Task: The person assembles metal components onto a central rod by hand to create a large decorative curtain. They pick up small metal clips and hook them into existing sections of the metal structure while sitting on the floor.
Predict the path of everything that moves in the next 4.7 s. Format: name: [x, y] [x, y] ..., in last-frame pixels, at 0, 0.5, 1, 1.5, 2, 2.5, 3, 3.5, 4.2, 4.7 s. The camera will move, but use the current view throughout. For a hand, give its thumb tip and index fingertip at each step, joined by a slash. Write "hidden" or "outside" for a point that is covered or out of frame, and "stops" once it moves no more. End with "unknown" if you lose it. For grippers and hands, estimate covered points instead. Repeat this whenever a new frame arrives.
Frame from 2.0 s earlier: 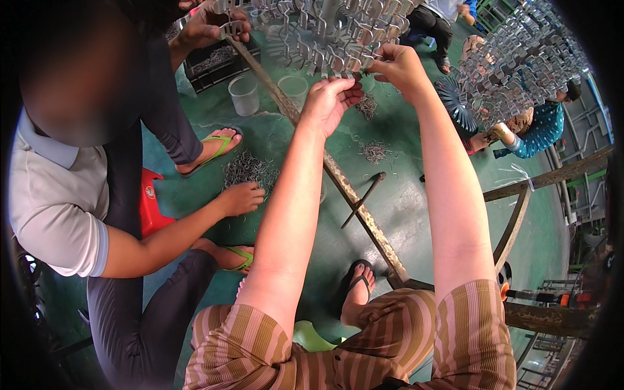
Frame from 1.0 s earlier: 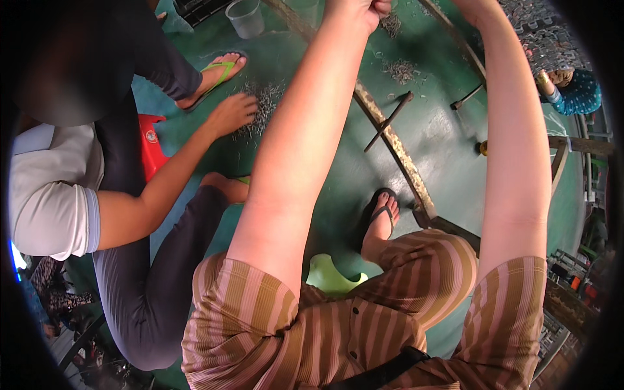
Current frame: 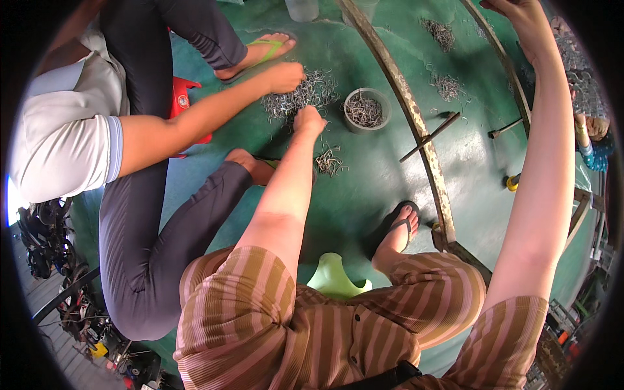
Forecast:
left hand: [324, 121]/[316, 119] [323, 130]/[321, 130] [445, 5]/[445, 4] outside [470, 4]/[476, 3] outside outside outside outside [436, 25]/[445, 17]
right hand: outside outside outside outside [488, 2]/outside outside outside outside outside outside

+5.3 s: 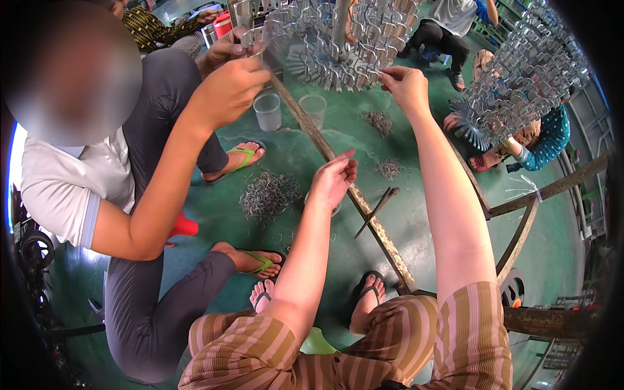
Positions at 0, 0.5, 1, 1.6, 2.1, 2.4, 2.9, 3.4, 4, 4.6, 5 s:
light green plastic stool: [317, 343] [317, 343] [317, 343] [317, 343] [317, 344] [330, 346] [323, 326] stops
left hand: [344, 160]/[351, 152] [309, 198]/[311, 196] [253, 228]/[255, 230] [286, 222]/[287, 220] [311, 315]/[307, 312] [321, 309]/[318, 306] [320, 286]/[316, 285] [286, 210]/[286, 212] [272, 222]/[269, 222] [286, 209]/[282, 209] [325, 195]/[323, 193]
right hand: [380, 75]/[383, 73] [405, 111]/[403, 109] [426, 186]/[420, 173] [429, 193]/[429, 186] [397, 191]/[408, 181] [384, 176]/[390, 164] [394, 121]/[399, 121] [409, 128]/[412, 129] [402, 101]/[405, 98] [395, 71]/[397, 71] [407, 78]/[405, 77]

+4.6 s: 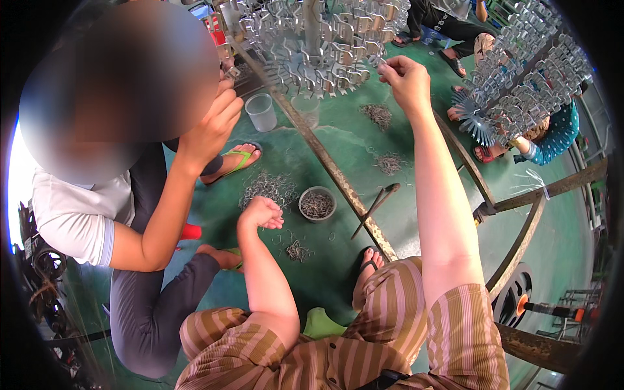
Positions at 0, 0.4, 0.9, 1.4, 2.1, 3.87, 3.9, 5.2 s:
silver metal bracket clip: [378, 63] [387, 71] [392, 83] [395, 79] [389, 81] [383, 66] [383, 64] [364, 73]
left hand: [282, 213]/[279, 213] [312, 204]/[310, 202] [384, 91]/[379, 86] [391, 86]/[389, 87] [378, 85]/[376, 86] [350, 93]/[348, 92] [350, 93]/[348, 91] [350, 91]/[354, 90]
right hand: [381, 67]/[384, 66] [393, 73]/[392, 72] [402, 88]/[398, 86] [407, 80]/[408, 75] [410, 73]/[411, 73] [383, 72]/[387, 73] [382, 70]/[386, 71] [368, 76]/[375, 74]

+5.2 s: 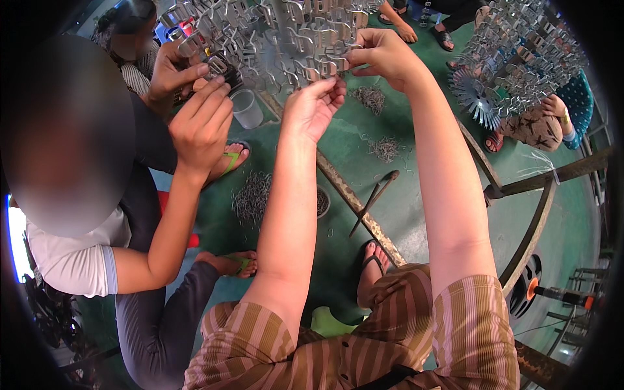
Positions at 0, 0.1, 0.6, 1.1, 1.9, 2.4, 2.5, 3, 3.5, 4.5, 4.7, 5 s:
silver metal bracket clip: [341, 57] [338, 56] [335, 55] [339, 59] [344, 60] [341, 64] [342, 63] [344, 61] [361, 58] hidden hidden hidden
left hand: [328, 79]/[334, 76] [329, 79]/[334, 78] [324, 73]/[330, 71] [330, 76]/[338, 70] [331, 78]/[339, 72] [335, 83]/[341, 77] [338, 82]/[343, 77] [341, 77]/[348, 76] [345, 139]/[349, 129] [301, 195]/[299, 193] stops
right hand: [345, 60]/[354, 56] [345, 59]/[351, 55] [343, 57]/[353, 53] [347, 58]/[355, 56] [347, 63]/[354, 60] [346, 61]/[351, 60] [347, 59]/[353, 58] [349, 55]/[353, 53] [382, 58]/[378, 56] [314, 262]/[313, 239] [311, 219]/[314, 204] [363, 64]/[365, 53]

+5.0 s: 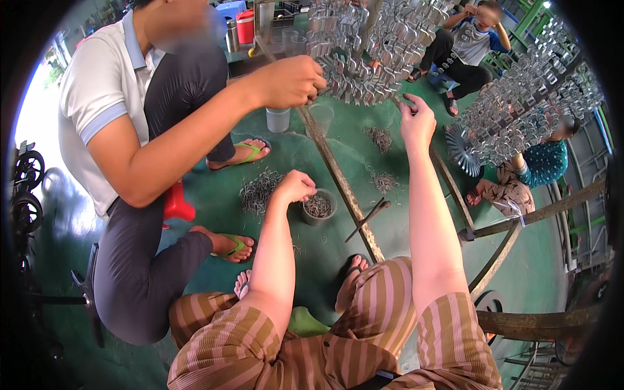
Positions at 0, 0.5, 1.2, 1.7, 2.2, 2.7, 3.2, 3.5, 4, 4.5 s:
silver metal bracket clip: hidden [397, 91] [376, 95] [375, 94] [376, 97] [386, 101] [397, 124] [393, 123] [414, 115] [419, 111]
left hand: [314, 191]/[312, 189] [309, 190]/[306, 189] [320, 190]/[317, 191] [322, 190]/[320, 191] [355, 125]/[355, 117] [355, 120]/[360, 108] [388, 122]/[386, 116] [387, 116]/[383, 114] [385, 118]/[380, 115] [341, 166]/[339, 165]
right hand: [401, 105]/[403, 98] [395, 97]/[399, 92] [379, 98]/[381, 93] [374, 100]/[378, 95] [374, 101]/[374, 101] [384, 107]/[384, 106] [392, 128]/[392, 128] [390, 129]/[391, 126] [412, 123]/[410, 115] [414, 116]/[415, 113]

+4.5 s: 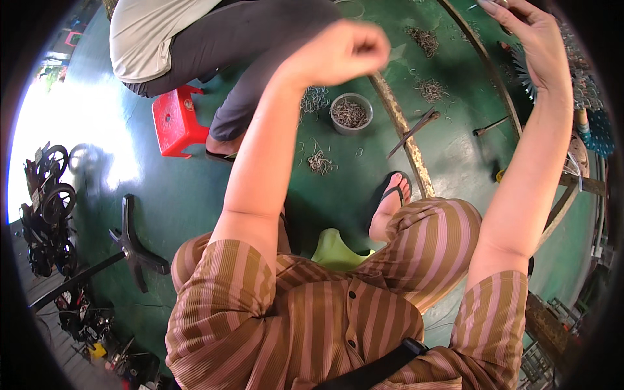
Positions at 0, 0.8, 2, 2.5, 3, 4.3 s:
left hand: [381, 64]/[378, 62] [314, 141]/[315, 140] [278, 131]/[277, 131] [289, 142]/[287, 141] [284, 134]/[284, 134] [469, 14]/[466, 7]
right hand: [490, 8]/[492, 6] [504, 15]/[497, 4] unknown

